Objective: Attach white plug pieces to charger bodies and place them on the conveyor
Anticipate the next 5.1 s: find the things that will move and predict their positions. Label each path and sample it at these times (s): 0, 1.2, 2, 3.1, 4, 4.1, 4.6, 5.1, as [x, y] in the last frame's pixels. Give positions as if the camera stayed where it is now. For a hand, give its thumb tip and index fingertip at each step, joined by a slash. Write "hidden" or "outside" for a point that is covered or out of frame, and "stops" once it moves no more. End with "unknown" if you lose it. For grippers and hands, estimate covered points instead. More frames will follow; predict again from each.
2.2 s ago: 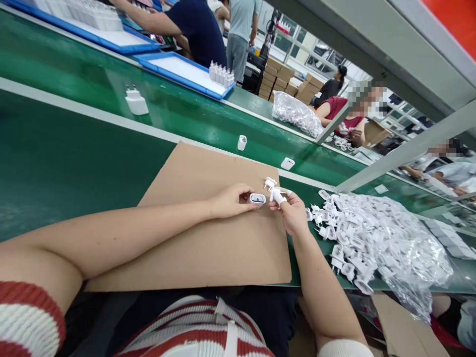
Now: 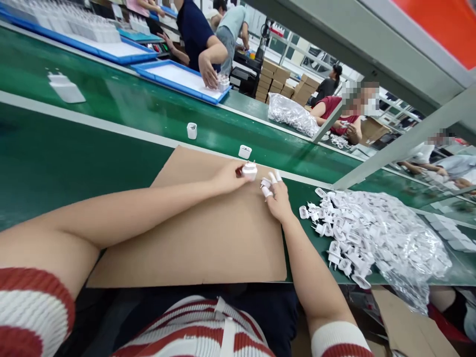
white charger body: [249, 174] [197, 132] stops
white charger body: [192, 130] hidden [252, 195] [254, 202] [223, 134] stops
white charger body: [245, 152] [245, 152] [245, 152] [245, 152] [245, 152] [245, 152] [138, 80] [257, 194]
white two-pin plug piece: [251, 167] [36, 81] stops
white two-pin plug piece: [266, 184] [273, 189] [258, 194] [257, 195] [223, 126] stops
white two-pin plug piece: hidden hidden hidden hidden hidden [299, 192] [296, 185] [283, 187]
white two-pin plug piece: hidden hidden hidden hidden hidden hidden [311, 178] [298, 174]
right hand: [264, 190]/[267, 175] [267, 188]/[268, 187] [261, 197]/[253, 191] [261, 200]/[254, 187] [305, 199]/[314, 195] [296, 198]/[301, 190] [291, 187]/[299, 182] [284, 186]/[283, 180]

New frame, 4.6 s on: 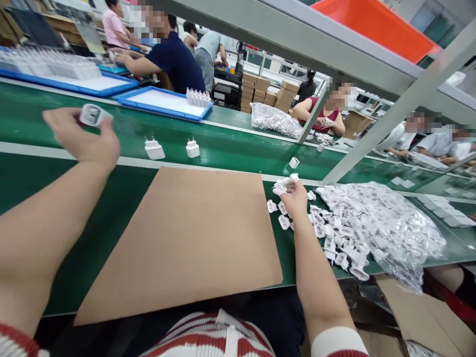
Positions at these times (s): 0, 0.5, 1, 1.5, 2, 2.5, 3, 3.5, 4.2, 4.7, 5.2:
white charger body: [91, 116] [240, 202] [236, 201] [235, 202] [234, 201] [234, 203] [235, 204] [239, 204] [239, 202] [212, 179] [201, 175]
white two-pin plug piece: [280, 186] [265, 191] [253, 194] [250, 198] [244, 199] [243, 198] [243, 200] [245, 199] [244, 198] [214, 174] [200, 169]
white two-pin plug piece: [294, 178] [281, 176] [281, 176] [281, 176] [281, 176] [281, 176] [281, 176] [281, 176] [236, 165] [240, 201] [239, 200]
left hand: [192, 146]/[179, 139] [248, 206]/[244, 199] [245, 208]/[244, 202] [245, 210]/[243, 204] [245, 209]/[241, 207] [245, 209]/[240, 207] [246, 209]/[239, 208] [241, 208]/[241, 205] [239, 208]/[239, 203] [216, 182]/[214, 176] unknown
right hand: [275, 189]/[283, 183] [266, 189]/[266, 184] [253, 191]/[255, 184] [248, 196]/[251, 192] [249, 200]/[241, 196] [254, 203]/[245, 204] [252, 204]/[242, 200] [249, 204]/[245, 195] [235, 168]/[234, 164] [241, 203]/[236, 197] [237, 203]/[236, 202]

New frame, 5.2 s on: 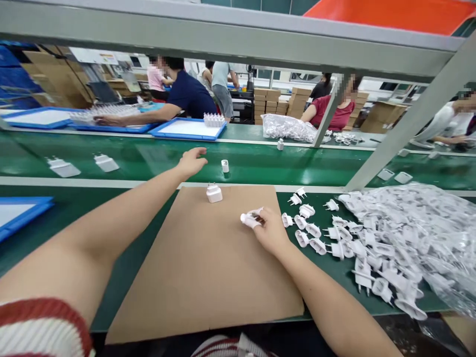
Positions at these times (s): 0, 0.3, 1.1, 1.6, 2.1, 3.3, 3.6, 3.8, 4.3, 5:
white charger body: [214, 195] [214, 195] [214, 195] [214, 195] [214, 195] [214, 195] [214, 195] [214, 195] [212, 196] [232, 229]
white charger body: [225, 166] [223, 166] [238, 236] [234, 232] [232, 235] [241, 206] [246, 171] [244, 172] [177, 174] [177, 174]
white two-pin plug piece: [213, 188] [213, 188] [213, 188] [213, 188] [213, 188] [213, 188] [212, 189] [212, 189] [212, 189] [244, 226]
white two-pin plug piece: [248, 218] [255, 196] [230, 234] [217, 232] [224, 235] [241, 202] [246, 166] [244, 167] [174, 167] [174, 167]
right hand: [246, 221]/[246, 220] [257, 206]/[259, 210] [258, 216]/[257, 212] [258, 228]/[249, 230] [259, 227]/[251, 227] [261, 209]/[265, 199] [261, 213]/[260, 205] [263, 211]/[257, 211] [260, 214]/[248, 211] [247, 228]/[246, 219]

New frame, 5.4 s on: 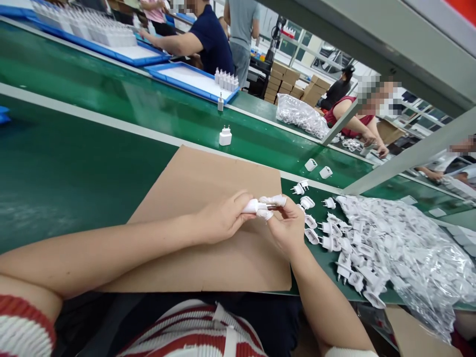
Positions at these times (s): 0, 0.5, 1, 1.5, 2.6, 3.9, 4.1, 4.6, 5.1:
white charger body: [250, 206] [255, 204] [187, 118] [176, 121] [1, 55] stops
white charger body: [311, 165] [311, 165] [311, 165] [311, 165] [291, 152] [253, 204] [248, 202] [248, 204] [255, 193]
white two-pin plug piece: [260, 206] [267, 198] [185, 110] [175, 113] outside stops
white two-pin plug piece: hidden hidden [305, 194] [310, 195] [307, 205] [260, 204] [247, 201] [250, 201] [256, 182]
left hand: [252, 212]/[250, 211] [257, 203]/[256, 198] [191, 126]/[182, 119] [182, 130]/[172, 120] [273, 158]/[269, 145] [259, 210]/[256, 202] [258, 209]/[252, 204] [258, 209]/[253, 205] [255, 189]/[253, 179]
right hand: [258, 210]/[262, 204] [271, 193]/[275, 176] [300, 198]/[300, 189] [304, 199]/[302, 189] [289, 205]/[283, 200] [264, 198]/[260, 190] [260, 202]/[251, 194] [263, 203]/[252, 195] [277, 193]/[286, 177]

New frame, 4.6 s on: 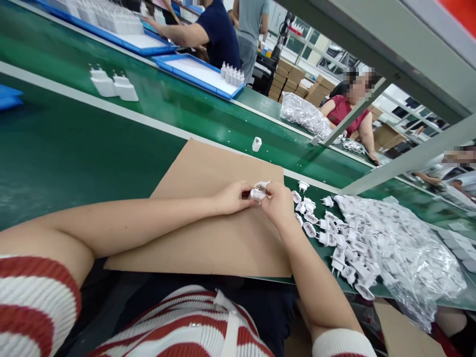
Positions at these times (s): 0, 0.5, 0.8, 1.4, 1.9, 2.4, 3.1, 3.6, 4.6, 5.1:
white charger body: [255, 195] [277, 183] [240, 123] [90, 54] stops
white charger body: [257, 144] [257, 144] [257, 144] [257, 143] [257, 143] [269, 194] [256, 189] [256, 192] [272, 198] [276, 200]
white two-pin plug piece: [259, 191] [287, 177] [241, 118] [83, 35] stops
white two-pin plug piece: hidden hidden [306, 196] [293, 189] [306, 196] [300, 190] [258, 182] [260, 188] [279, 196] [283, 196]
left hand: [261, 203]/[256, 199] [257, 184]/[256, 175] [232, 136]/[229, 129] [236, 148]/[242, 138] [241, 144]/[246, 142] [260, 199]/[260, 192] [262, 202]/[257, 199] [262, 202]/[254, 199] [257, 201]/[255, 191] [264, 201]/[261, 196]
right hand: [265, 197]/[254, 189] [279, 189]/[288, 174] [303, 201]/[299, 194] [275, 194]/[273, 185] [276, 190]/[273, 182] [276, 188]/[278, 180] [267, 193]/[259, 185] [270, 199]/[256, 189] [267, 197]/[259, 184] [264, 195]/[263, 181]

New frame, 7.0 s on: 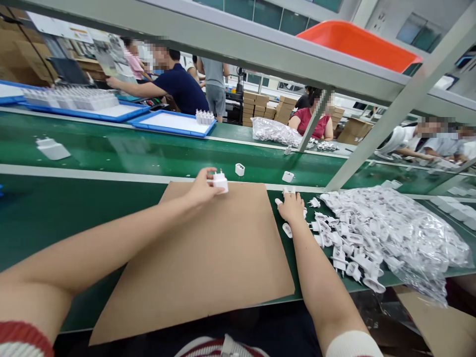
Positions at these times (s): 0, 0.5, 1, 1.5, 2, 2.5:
white charger body: [220, 184] [205, 177] [189, 169] stops
white charger body: [239, 170] [239, 170] [233, 167] [239, 218] [232, 218] [228, 219]
white two-pin plug piece: [219, 177] [204, 170] [187, 163] stops
white two-pin plug piece: hidden [281, 194] [253, 216] [256, 207] [244, 213] [242, 214]
left hand: [226, 189]/[217, 172] [217, 169]/[202, 151] [231, 176]/[232, 165] [245, 224]/[247, 206] [245, 225]/[244, 222] [243, 226]/[239, 225]
right hand: [281, 201]/[283, 193] [281, 196]/[282, 187] [250, 217]/[246, 204] [253, 206]/[255, 200] [243, 213]/[244, 208] [248, 218]/[235, 215]

